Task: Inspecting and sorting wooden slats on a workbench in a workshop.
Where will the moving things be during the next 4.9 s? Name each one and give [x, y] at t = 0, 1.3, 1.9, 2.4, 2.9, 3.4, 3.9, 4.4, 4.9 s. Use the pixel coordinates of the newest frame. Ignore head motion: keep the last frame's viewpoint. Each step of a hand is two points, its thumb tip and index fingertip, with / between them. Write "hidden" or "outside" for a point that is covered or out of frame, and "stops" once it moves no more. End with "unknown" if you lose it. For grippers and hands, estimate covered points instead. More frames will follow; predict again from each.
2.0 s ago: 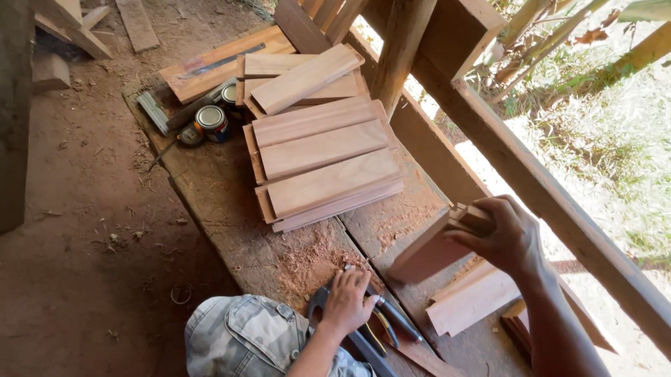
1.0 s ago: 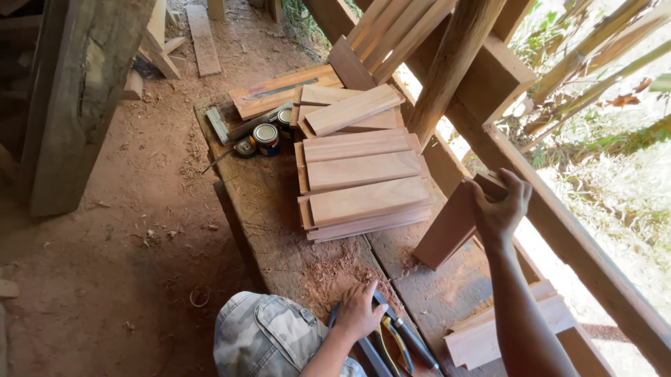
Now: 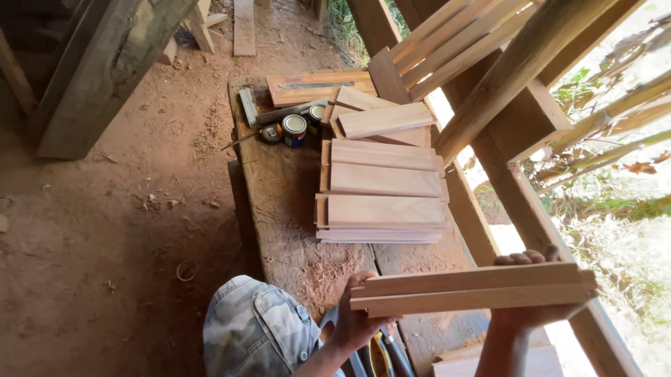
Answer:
bundle of wooden slats: [472, 289] [413, 166] [407, 150] stops
bundle of wooden slats: [495, 362] hidden hidden [482, 362] [474, 356] [495, 327] [501, 302] [496, 290] [468, 286]
left hand: [402, 321]/[378, 280] [369, 172]/[340, 181] [326, 177]/[310, 164] [362, 289]/[361, 280] [347, 276]/[342, 265] [348, 282]/[345, 270] [347, 281]/[345, 270] [364, 280]/[354, 264] [368, 289]/[371, 274]
right hand: [597, 291]/[558, 248] [467, 174]/[474, 177] [512, 200]/[517, 202] [536, 342]/[551, 356] [535, 339]/[532, 345] [543, 304]/[555, 293] [513, 302]/[575, 303] [556, 308]/[545, 288] [559, 313]/[520, 263]

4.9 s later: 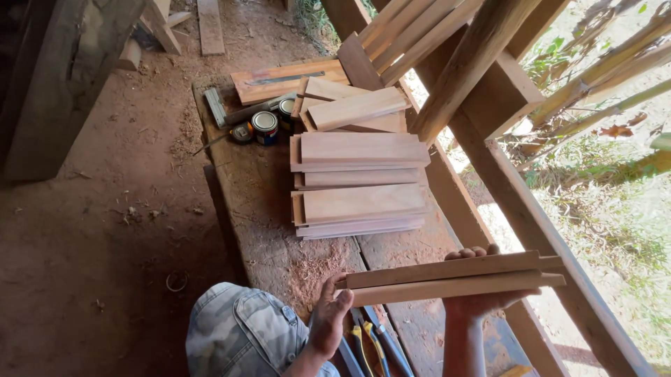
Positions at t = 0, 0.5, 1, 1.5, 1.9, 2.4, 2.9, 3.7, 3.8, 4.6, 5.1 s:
bundle of wooden slats: [449, 279] [428, 276] [407, 290] [427, 271] [423, 270] [420, 276] [418, 274] [427, 274] [428, 271] [428, 256] [436, 275]
left hand: [347, 294]/[351, 277] [330, 304]/[342, 283] [391, 320]/[398, 299] [402, 325]/[392, 263] [402, 328]/[384, 266] [397, 325]/[394, 271] [387, 317]/[390, 279] [380, 331]/[386, 284] [375, 323]/[373, 271] [337, 280]/[328, 256] [353, 294]/[336, 266]
right hand: [540, 298]/[496, 250] [506, 278]/[464, 241] [438, 248]/[421, 252] [459, 249]/[450, 249] [440, 240]/[430, 238] [424, 257]/[416, 244] [432, 253]/[419, 248] [442, 257]/[440, 243] [456, 246]/[447, 243] [495, 259]/[478, 236] [438, 287]/[447, 274]

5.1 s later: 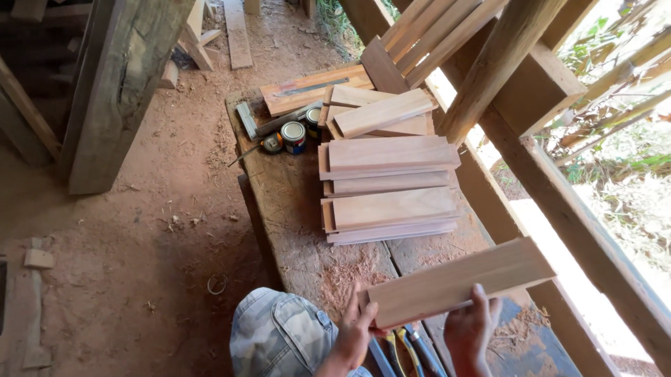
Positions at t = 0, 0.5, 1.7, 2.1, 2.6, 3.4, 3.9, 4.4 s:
bundle of wooden slats: [456, 284] [462, 297] [402, 206] [393, 194] stops
black-handled chisel: [417, 340] [417, 340] [417, 340] [417, 340] [417, 340] [417, 340] [411, 305] [466, 257]
left hand: [375, 304]/[357, 276] [396, 323]/[422, 323] [378, 304]/[381, 300] [381, 304]/[382, 298] [378, 305]/[379, 299] [347, 289]/[353, 283] [348, 288]/[354, 285] [351, 287]/[358, 289]
right hand: [462, 296]/[471, 282] [483, 302]/[458, 275] [397, 240]/[390, 180] [402, 233]/[394, 179] [405, 233]/[393, 176] [429, 314]/[432, 299] [415, 335]/[418, 324] [456, 274]/[465, 269]

